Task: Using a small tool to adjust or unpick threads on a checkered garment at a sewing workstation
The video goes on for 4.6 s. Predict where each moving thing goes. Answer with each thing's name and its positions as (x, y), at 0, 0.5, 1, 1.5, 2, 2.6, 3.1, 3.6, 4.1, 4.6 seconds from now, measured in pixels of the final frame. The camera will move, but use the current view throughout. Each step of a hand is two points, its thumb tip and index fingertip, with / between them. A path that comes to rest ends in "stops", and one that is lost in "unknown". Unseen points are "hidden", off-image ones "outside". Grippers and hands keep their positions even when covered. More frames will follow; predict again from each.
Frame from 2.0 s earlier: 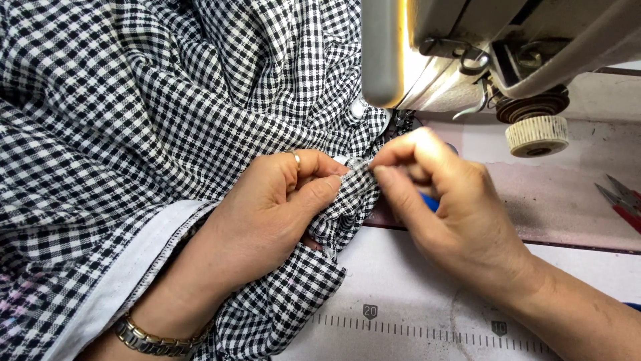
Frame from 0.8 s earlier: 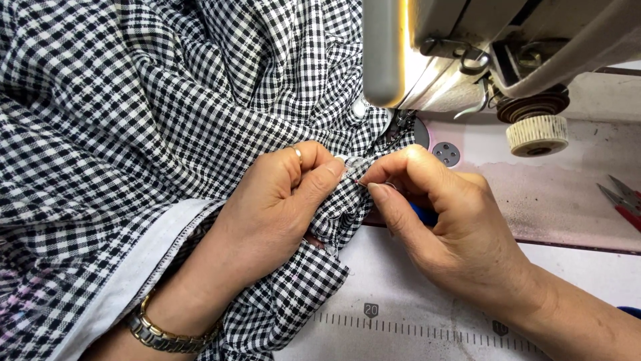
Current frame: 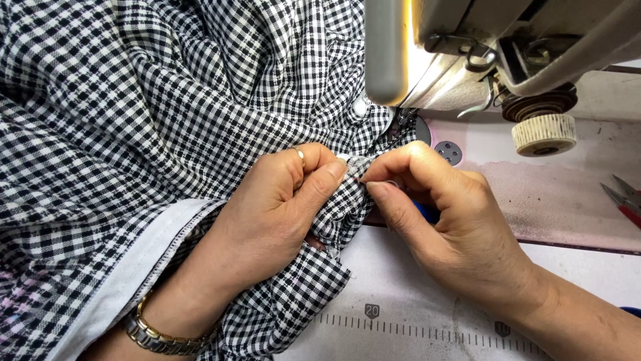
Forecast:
left hand: (345, 163)/(323, 202) (345, 175)/(347, 191) (346, 173)/(346, 190) (345, 173)/(347, 188) (346, 175)/(343, 191) (348, 173)/(345, 190) (346, 174)/(341, 196) stops

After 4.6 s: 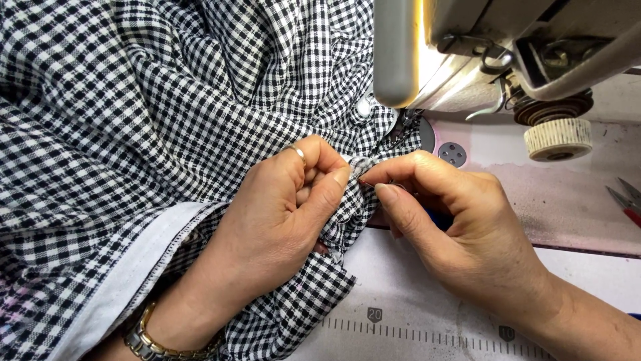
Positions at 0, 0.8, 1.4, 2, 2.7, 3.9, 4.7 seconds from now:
black-and-white checkered garment: (196, 142) (197, 142) (198, 142) (193, 142) (189, 142) (183, 139) (176, 138)
left hand: (346, 172)/(342, 197) (348, 172)/(348, 195) (350, 177)/(344, 201) (347, 171)/(346, 196) (351, 174)/(352, 197) (362, 196)/(359, 206) (329, 190)/(353, 178)
right hand: (381, 194)/(364, 184) (384, 192)/(367, 183) (378, 197)/(364, 187) (376, 191)/(364, 188) (376, 192)/(364, 188) (386, 177)/(378, 178) (382, 174)/(366, 169)

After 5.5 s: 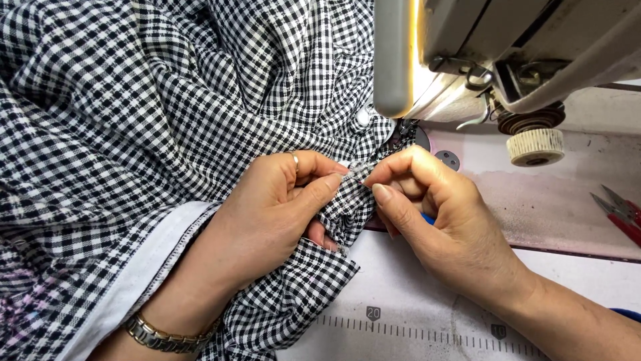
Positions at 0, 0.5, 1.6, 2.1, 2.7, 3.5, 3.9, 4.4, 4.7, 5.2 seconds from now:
blue-handled seam ripper: (426, 217) (425, 216) (432, 222) (421, 224) (419, 224) (408, 216) (425, 216) stops
left hand: (342, 179)/(355, 181) (343, 181)/(356, 182) (344, 186)/(357, 191) (341, 184)/(354, 193) (344, 185)/(351, 196) (355, 196)/(354, 210) (343, 183)/(356, 182) stops
right hand: (377, 190)/(369, 187) (377, 189)/(371, 186) (382, 196)/(372, 191) (373, 201)/(367, 201) (371, 200)/(367, 202) (362, 192)/(371, 185) (377, 193)/(374, 188) stops

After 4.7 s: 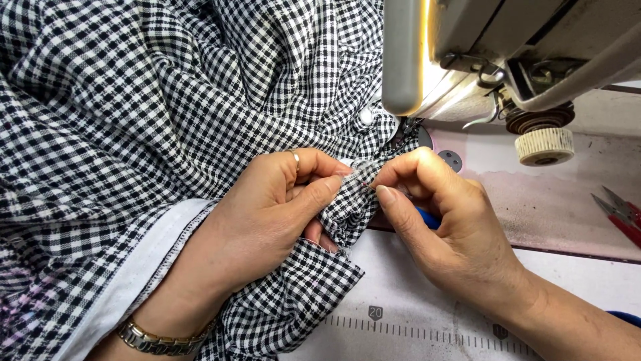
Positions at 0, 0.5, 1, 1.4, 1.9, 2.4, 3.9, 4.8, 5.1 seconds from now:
blue-handled seam ripper: (426, 217) (426, 216) (424, 216) (423, 215) (422, 215) (422, 213) (438, 221) (454, 202) (419, 181)
left hand: (344, 183)/(357, 182) (344, 183)/(357, 182) (344, 183)/(357, 180) (344, 182)/(357, 182) (344, 181)/(357, 181) (346, 183)/(359, 182) (353, 192)/(364, 191) (348, 191)/(358, 196) (352, 190)/(362, 199)
right hand: (381, 193)/(380, 193) (379, 191)/(378, 191) (379, 193)/(378, 195) (379, 195)/(377, 195) (377, 194)/(376, 193) (377, 195)/(376, 192) (386, 193)/(381, 193) (402, 169)/(394, 163) (377, 173)/(376, 171)

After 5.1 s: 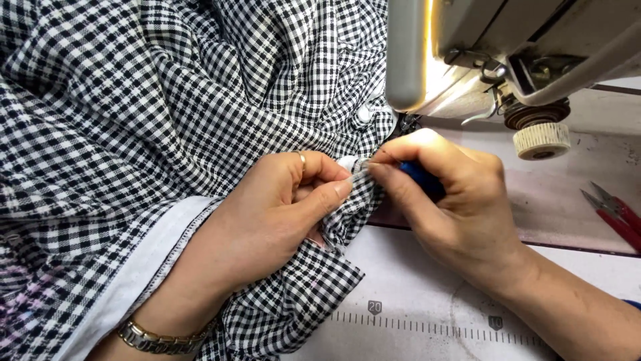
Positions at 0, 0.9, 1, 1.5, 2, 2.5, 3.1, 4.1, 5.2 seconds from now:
black-and-white checkered garment: (197, 141) (177, 138) (175, 139) (173, 139) (177, 139) (176, 139) (174, 140) stops
blue-handled seam ripper: (418, 176) (432, 210) (434, 214) (407, 218) (407, 217) (404, 215) (383, 227) (397, 225) (385, 221)
left hand: (352, 186)/(361, 195) (323, 190)/(344, 190) (321, 196)/(340, 189) (321, 205)/(340, 183) (321, 206)/(340, 182) (330, 197)/(339, 187) (336, 197)/(340, 200) (322, 199)/(325, 198) (332, 204)/(337, 210)
right hand: (376, 168)/(376, 167) (407, 167)/(397, 160) (391, 187)/(380, 175) (366, 204)/(360, 195) (365, 201)/(360, 194) (364, 199)/(358, 193) (399, 224)/(396, 215) (356, 211)/(353, 206) (346, 206)/(349, 197)

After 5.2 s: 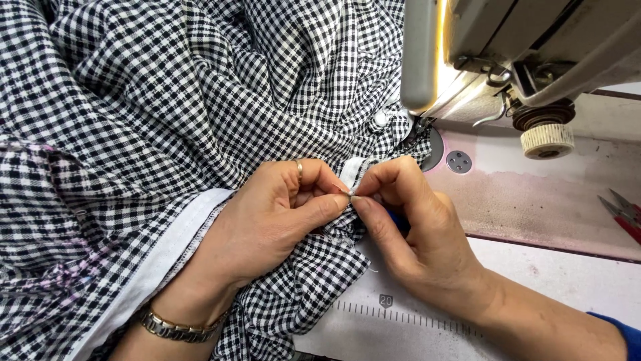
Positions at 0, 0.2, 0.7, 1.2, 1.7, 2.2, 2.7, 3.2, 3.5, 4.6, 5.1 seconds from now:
blue-handled seam ripper: (397, 219) (397, 213) (400, 199) (409, 193) (416, 201) (422, 209) (429, 217) (418, 219) (417, 220) (416, 221) (403, 217)
left hand: (348, 201)/(352, 207) (355, 207)/(359, 216) (344, 191)/(349, 215) (352, 206)/(356, 197) (345, 199)/(354, 202) (348, 199)/(363, 191) (342, 197)/(364, 189) (341, 197)/(358, 191) (342, 196)/(360, 190) (348, 184)/(356, 196) (353, 196)/(350, 213)
right hand: (360, 203)/(364, 195) (382, 174)/(379, 163) (355, 201)/(344, 175) (381, 192)/(386, 184) (392, 187)/(389, 168) (404, 180)/(374, 199) (383, 195)/(382, 197) (378, 203)/(377, 204) (377, 204)/(376, 205) (375, 204)/(375, 205) (362, 198)/(370, 193)

